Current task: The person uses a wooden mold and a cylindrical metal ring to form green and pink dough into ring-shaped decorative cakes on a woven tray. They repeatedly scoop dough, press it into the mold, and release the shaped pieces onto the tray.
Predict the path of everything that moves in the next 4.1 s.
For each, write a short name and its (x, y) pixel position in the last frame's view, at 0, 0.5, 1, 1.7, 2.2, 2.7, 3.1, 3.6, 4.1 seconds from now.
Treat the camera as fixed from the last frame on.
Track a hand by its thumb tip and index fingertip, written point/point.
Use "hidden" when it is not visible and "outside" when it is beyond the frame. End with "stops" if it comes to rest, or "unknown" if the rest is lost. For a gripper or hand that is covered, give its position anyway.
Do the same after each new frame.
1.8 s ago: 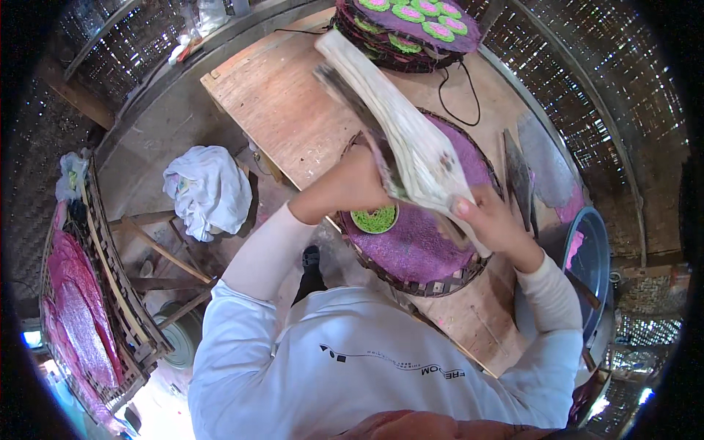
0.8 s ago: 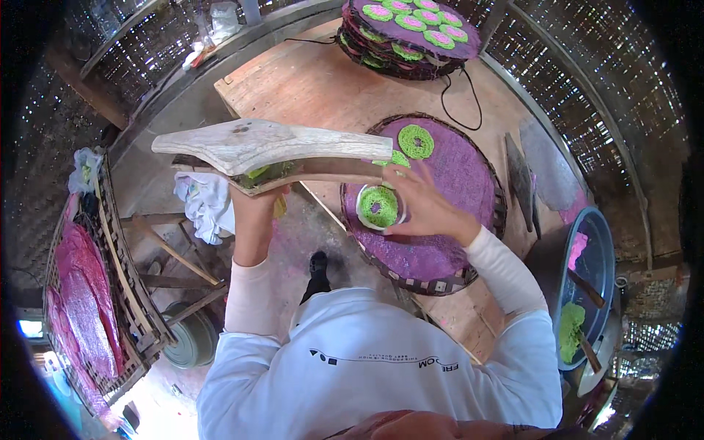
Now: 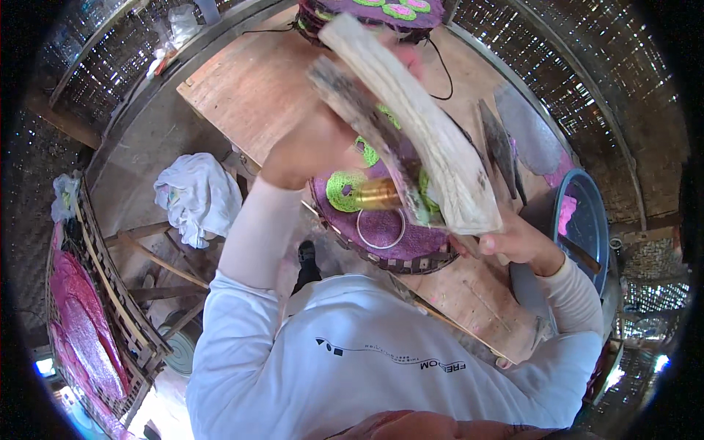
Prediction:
pale wooden press handle with white plunger: (445, 159) (403, 202) (416, 205) (400, 214) (423, 182) (283, 141) (260, 153) (364, 201) (543, 253)
wooden press mold with brass barrel: (405, 187) (376, 215) (398, 224) (376, 229) (389, 184) (279, 173) (259, 184) (269, 183) (433, 217)
white ring mold: (381, 225) (381, 225) (381, 225) (381, 225) (381, 225) (379, 224) (397, 175) (401, 179) (406, 183)
left hand: (378, 155)/(408, 79) (297, 113)/(310, 142) (321, 126)/(326, 153) (304, 133)/(305, 161) (423, 225)/(433, 172) (309, 166)/(301, 148) (288, 170)/(275, 154) (374, 227)/(384, 191) (431, 243)/(441, 230)
right hand: (477, 234)/(446, 228) (428, 228)/(437, 246) (441, 231)/(447, 237) (424, 240)/(444, 249) (460, 212)/(440, 228) (381, 251)/(394, 192) (395, 200)/(417, 145) (484, 137)/(463, 133) (515, 238)/(539, 223)

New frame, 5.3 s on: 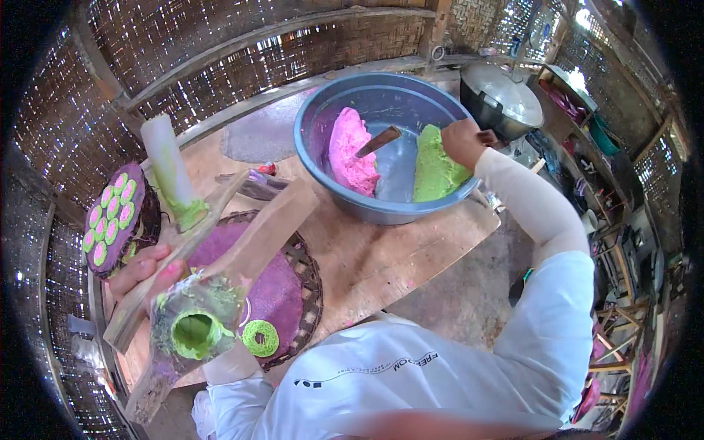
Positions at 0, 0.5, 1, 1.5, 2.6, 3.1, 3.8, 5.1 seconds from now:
pale wooden press handle with white plunger: (189, 233) (177, 246) (186, 238) (175, 246) (221, 193) (173, 205) (183, 186) (286, 256)
wooden press mold with brass barrel: (198, 324) (189, 316) (194, 304) (186, 307) (273, 227) (210, 213) (208, 199) (223, 312)
wooden spatula coated in green dough: (475, 139) (460, 111) (437, 117) (443, 151) (373, 205) (356, 234) (383, 229) (486, 173)
left hand: (159, 266)/(141, 252) (166, 272)/(150, 272) (167, 266)/(153, 269) (170, 274)/(152, 269) (279, 218)/(266, 197) (224, 217)/(208, 199) (222, 198)/(199, 188) (257, 316)/(227, 295)
right hand: (454, 141)/(456, 140) (445, 116)/(447, 118) (429, 133)/(431, 132) (432, 172)/(433, 171) (350, 217)/(352, 202) (368, 241)/(366, 226) (400, 234)/(396, 224) (281, 297)/(263, 200)

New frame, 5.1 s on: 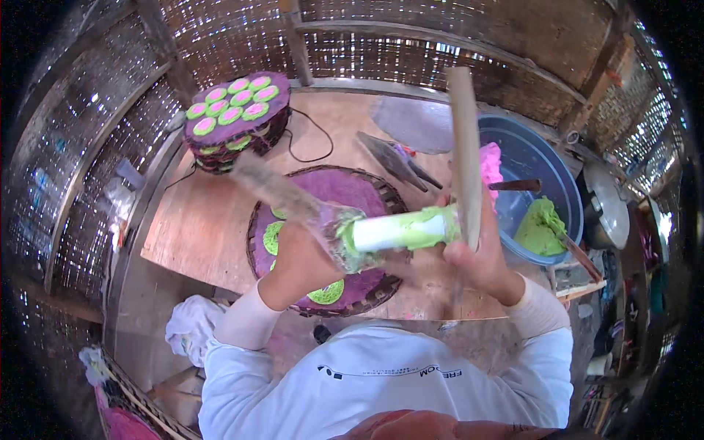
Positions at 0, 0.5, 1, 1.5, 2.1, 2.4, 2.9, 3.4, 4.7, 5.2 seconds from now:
pale wooden press handle with white plunger: (460, 220) (376, 266) (312, 195) (316, 213) (325, 215) (315, 212) (309, 223) (316, 204) (205, 243) (201, 243)
wooden press mold with brass barrel: (343, 236) (353, 285) (292, 222) (300, 234) (315, 236) (299, 228) (296, 241) (299, 224) (217, 269) (214, 267)
white ring mold: (316, 247) (316, 247) (316, 247) (316, 247) (316, 247) (316, 247) (316, 247) (316, 247) (315, 246) (322, 209)
left hand: (373, 258)/(357, 225) (371, 297)/(366, 262) (185, 165)/(234, 116) (227, 181)/(241, 180) (241, 189)/(254, 187) (235, 177)/(248, 179) (230, 194)/(246, 184) (323, 231)/(316, 196) (235, 254)/(226, 247) (232, 255)/(223, 247)
right hand: (449, 246)/(454, 170) (371, 307)/(374, 237) (362, 218)/(354, 230) (347, 226)/(356, 238) (348, 224)/(372, 231) (335, 223)/(359, 226) (331, 235)/(360, 240) (338, 217)/(346, 226) (317, 259)/(310, 221) (319, 225)/(321, 183)

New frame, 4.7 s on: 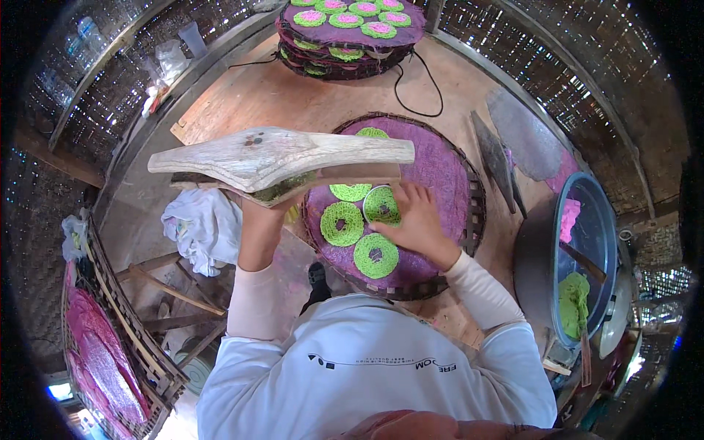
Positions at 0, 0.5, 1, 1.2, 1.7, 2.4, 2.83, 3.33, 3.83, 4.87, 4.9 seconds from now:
pale wooden press handle with white plunger: (267, 156) (261, 153) (393, 137) (451, 132) (433, 144) (445, 150) (419, 141) (448, 151) (331, 85) (278, 111) (278, 110)
wooden press mold with brass barrel: (269, 194) (266, 189) (348, 155) (404, 140) (407, 149) (423, 159) (397, 146) (424, 161) (327, 112) (272, 134) (273, 134)
white ring mold: (384, 207) (408, 171) stops
left hand: (301, 185)/(292, 171) (296, 184)/(288, 169) (375, 172)/(377, 129) (387, 93)/(421, 62) (372, 62)/(372, 79) (388, 78)/(382, 95) (367, 64)/(358, 83) (403, 86)/(423, 89) (359, 115)/(349, 91) (296, 128)/(285, 110) (296, 128)/(285, 111)
right hand: (379, 222)/(393, 179) (397, 185)/(420, 143) (425, 181)/(410, 172) (465, 194)/(445, 185) (452, 165)/(452, 201) (462, 168)/(470, 198) (432, 164)/(453, 195) (465, 170)/(475, 202) (415, 171)/(429, 152) (407, 188)/(433, 161) (403, 187)/(432, 157)

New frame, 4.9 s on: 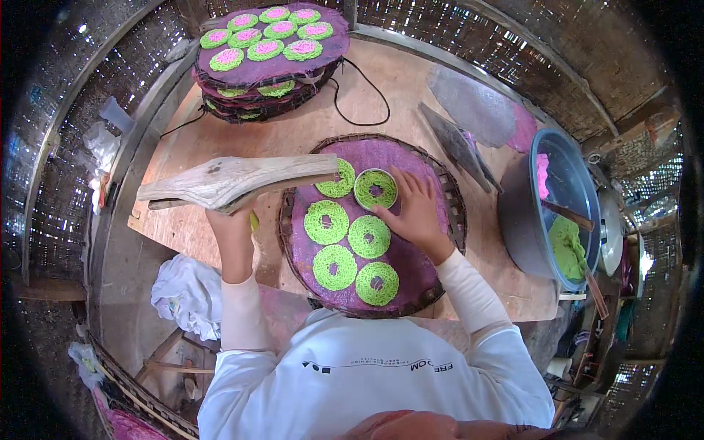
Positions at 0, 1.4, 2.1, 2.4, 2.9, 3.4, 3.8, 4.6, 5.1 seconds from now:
pale wooden press handle with white plunger: (229, 180) (197, 228) (227, 342) (242, 309) (386, 348) (450, 372) (553, 411) (465, 310) (551, 248)
wooden press mold with brass barrel: (233, 207) (211, 254) (245, 364) (252, 336) (369, 367) (388, 349) (322, 332) (372, 426) (513, 324)
white ring mold: (375, 189) (355, 286) stops
round woven tray with purple cloth: (373, 225) (371, 217) (371, 252) (378, 232) (368, 233) stops
wooden spatula coated in green dough: (595, 293) (595, 293) (595, 293) (595, 293) (595, 293) (595, 293) (595, 293) (595, 293) (599, 267)
left hand: (254, 192)/(236, 178) (228, 240)/(213, 228) (260, 338)/(240, 331) (272, 311)/(244, 300) (356, 345)/(393, 307) (388, 339)/(398, 330) (343, 358)/(344, 334) (429, 356)/(404, 358) (528, 281)/(540, 282)
right hand: (378, 209)/(396, 169) (456, 201)/(464, 194) (460, 255)/(452, 262) (443, 281)/(428, 294) (473, 334)/(475, 313) (467, 328)/(506, 275) (588, 389)/(618, 372) (581, 271)/(580, 270) (590, 250)/(588, 249)

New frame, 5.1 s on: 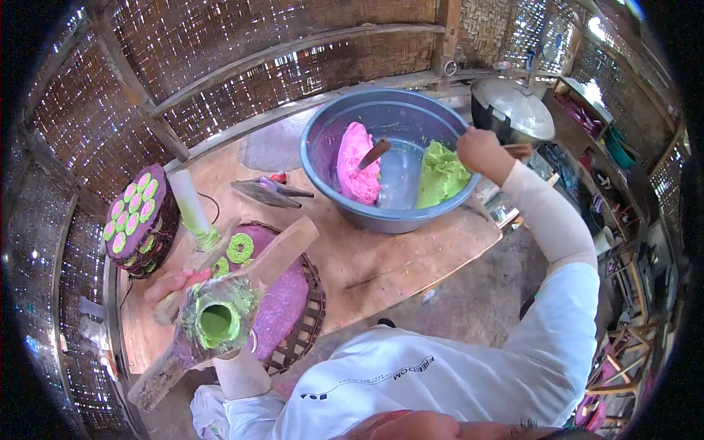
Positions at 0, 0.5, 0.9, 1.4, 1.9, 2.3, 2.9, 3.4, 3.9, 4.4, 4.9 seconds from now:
pale wooden press handle with white plunger: (209, 246) (222, 247) (217, 257) (211, 245) (193, 238) (169, 247) (213, 279) (268, 312) (321, 276) (259, 346) (223, 305)
wooden press mold with brass barrel: (218, 317) (228, 304) (223, 307) (251, 273) (257, 264) (207, 253) (195, 229) (157, 303) (205, 310) (255, 366) (213, 341)
wooden spatula coated in green dough: (493, 152) (465, 127) (470, 147) (418, 205) (356, 264) (319, 279) (413, 224) (488, 183) stops
left hand: (224, 279)/(184, 281) (209, 275)/(195, 276) (206, 282)/(191, 279) (255, 268)/(220, 261) (264, 259)/(245, 251) (226, 249)/(207, 236) (206, 224)/(187, 212) (169, 329)/(166, 305) (220, 303)/(203, 289) (282, 375)/(257, 350) (214, 352)/(183, 310)
right hand: (463, 151)/(464, 150) (456, 142)/(456, 141) (457, 173)/(455, 171) (437, 204)/(432, 196) (308, 279)/(288, 258) (341, 282)/(331, 266) (422, 240)/(418, 227) (333, 247)/(305, 257) (338, 256)/(291, 259) (282, 390)/(237, 321) (252, 340)/(258, 342)

